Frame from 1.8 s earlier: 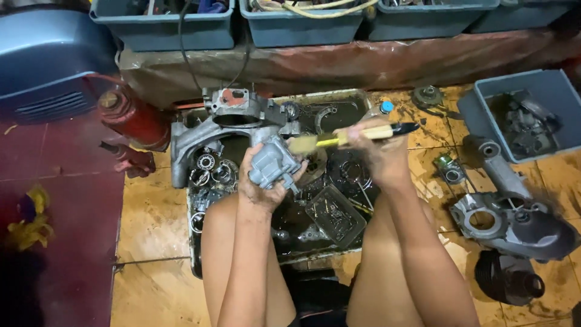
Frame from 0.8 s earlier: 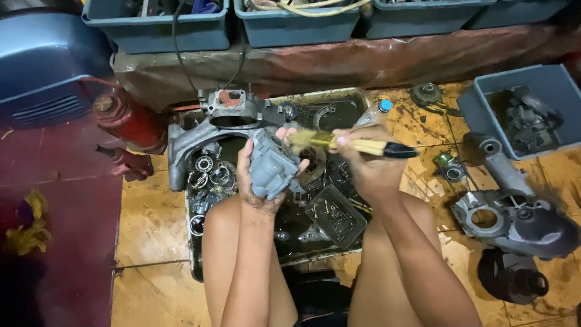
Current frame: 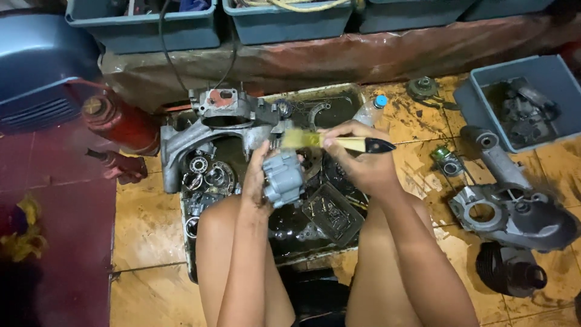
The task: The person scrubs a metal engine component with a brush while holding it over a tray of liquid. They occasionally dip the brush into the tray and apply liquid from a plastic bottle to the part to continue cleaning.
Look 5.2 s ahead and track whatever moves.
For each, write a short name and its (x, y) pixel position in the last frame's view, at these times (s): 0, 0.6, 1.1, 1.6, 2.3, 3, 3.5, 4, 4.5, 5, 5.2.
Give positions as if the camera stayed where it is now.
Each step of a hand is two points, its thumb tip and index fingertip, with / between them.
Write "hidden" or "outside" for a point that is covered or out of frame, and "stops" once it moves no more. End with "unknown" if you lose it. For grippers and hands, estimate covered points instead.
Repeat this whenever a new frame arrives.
gray metal carburetor body: (283, 176) (292, 172) (290, 172) (274, 163) (284, 159) (276, 159) (288, 160) (289, 163) (279, 158) stops
wooden paintbrush with black tip: (338, 143) (333, 142) (341, 139) (365, 137) (298, 149) (365, 153) (317, 164) (331, 149) (339, 147) (347, 146) (355, 143)
left hand: (264, 141)/(289, 149) (259, 136)/(290, 147) (273, 142)/(294, 149) (249, 138)/(275, 134) (263, 142)/(275, 145) (252, 147)/(284, 138) (265, 151)/(284, 148) (272, 141)/(294, 143) (262, 147)/(289, 137) stops
right hand: (319, 144)/(321, 139) (314, 142)/(315, 139) (323, 139)/(324, 137) (357, 122)/(354, 124) (281, 184)/(290, 150) (346, 139)/(334, 141) (303, 169)/(305, 161) (318, 155)/(312, 147) (323, 151)/(316, 141) (327, 148)/(323, 138) (335, 139)/(331, 134)

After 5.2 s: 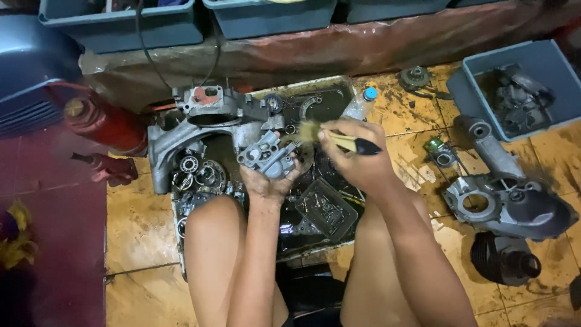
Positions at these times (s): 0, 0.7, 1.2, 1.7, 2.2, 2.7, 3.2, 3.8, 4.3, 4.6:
gray metal carburetor body: (269, 156) (259, 156) (259, 156) (263, 157) (276, 160) (272, 164) (271, 162) (272, 162) (262, 163) (259, 169)
wooden paintbrush with black tip: (340, 140) (320, 147) (306, 162) (305, 150) (325, 134) (324, 142) (332, 137) (329, 139) (333, 137) (321, 148)
left hand: (248, 145)/(276, 135) (234, 154)/(261, 145) (234, 149)/(259, 143) (236, 146)/(259, 142) (247, 149)/(269, 142) (247, 146)/(268, 147) (246, 147)/(268, 148) (246, 148)/(268, 149) (237, 152)/(258, 153) (233, 159)/(255, 158)
right hand: (319, 136)/(314, 131) (309, 150)/(307, 146) (293, 164)/(287, 163) (286, 155)/(284, 147) (305, 134)/(302, 126) (314, 147)/(311, 142) (315, 146)/(308, 135) (313, 144)/(309, 140) (316, 142)/(309, 136) (305, 155)/(302, 148)

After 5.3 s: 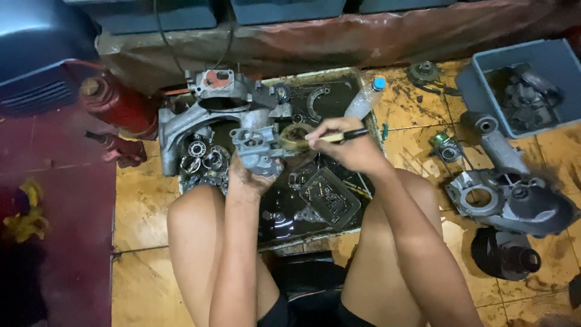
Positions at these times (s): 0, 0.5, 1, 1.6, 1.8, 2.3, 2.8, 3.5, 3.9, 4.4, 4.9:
gray metal carburetor body: (258, 149) (257, 151) (263, 154) (267, 155) (268, 156) (268, 155) (262, 151) (264, 145) (266, 147) (255, 146) (256, 147)
wooden paintbrush with black tip: (325, 139) (331, 125) (334, 129) (335, 124) (332, 132) (297, 173) (302, 165) (297, 177) (297, 171) (303, 164) (313, 157)
left hand: (236, 141)/(257, 141) (237, 142)/(257, 141) (242, 142)/(263, 141) (245, 144)/(266, 141) (247, 143)/(268, 140) (247, 143)/(267, 141) (240, 143)/(259, 143) (238, 143)/(257, 146) (247, 143)/(264, 138) (246, 135)/(255, 128) (251, 129)/(263, 122)
right hand: (310, 147)/(310, 140) (321, 124)/(320, 123) (315, 137)/(315, 130) (318, 127)/(317, 119) (316, 141)/(316, 134) (286, 178)/(279, 177) (287, 172)/(279, 169) (289, 179)/(283, 178) (284, 175)/(272, 164) (290, 168)/(283, 168) (300, 164)/(297, 163)

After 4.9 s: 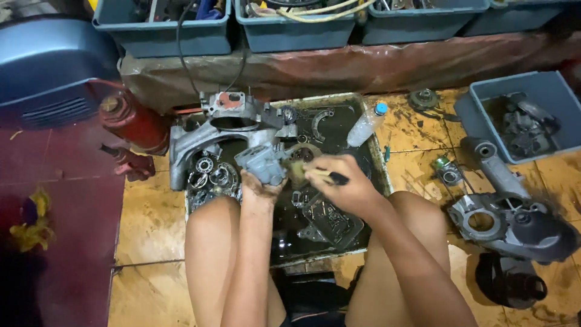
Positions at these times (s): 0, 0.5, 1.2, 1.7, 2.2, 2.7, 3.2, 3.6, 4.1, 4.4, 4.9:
gray metal carburetor body: (262, 163) (263, 164) (264, 165) (275, 167) (294, 181) (292, 178) (287, 174) stops
wooden paintbrush with black tip: (319, 174) (326, 170) (342, 155) (356, 147) (334, 172) (326, 174) (327, 176) (331, 170) (327, 171) (334, 164) (343, 161)
left hand: (259, 146)/(271, 140) (258, 145)/(271, 140) (262, 152)/(278, 150) (261, 156)/(277, 159) (281, 151)/(292, 162) (278, 157)/(288, 166) (265, 149)/(279, 158) (262, 147)/(274, 156) (266, 146)/(277, 153) (263, 155)/(278, 157) (266, 156)/(279, 158)
right hand: (307, 180)/(303, 180) (312, 173)/(307, 173) (323, 159)/(323, 147) (336, 148)/(337, 136) (318, 170)/(312, 171) (320, 179)/(314, 175) (312, 174)/(304, 173) (319, 165)/(311, 164) (319, 170)/(315, 167) (320, 160)/(315, 157) (327, 163)/(322, 158)

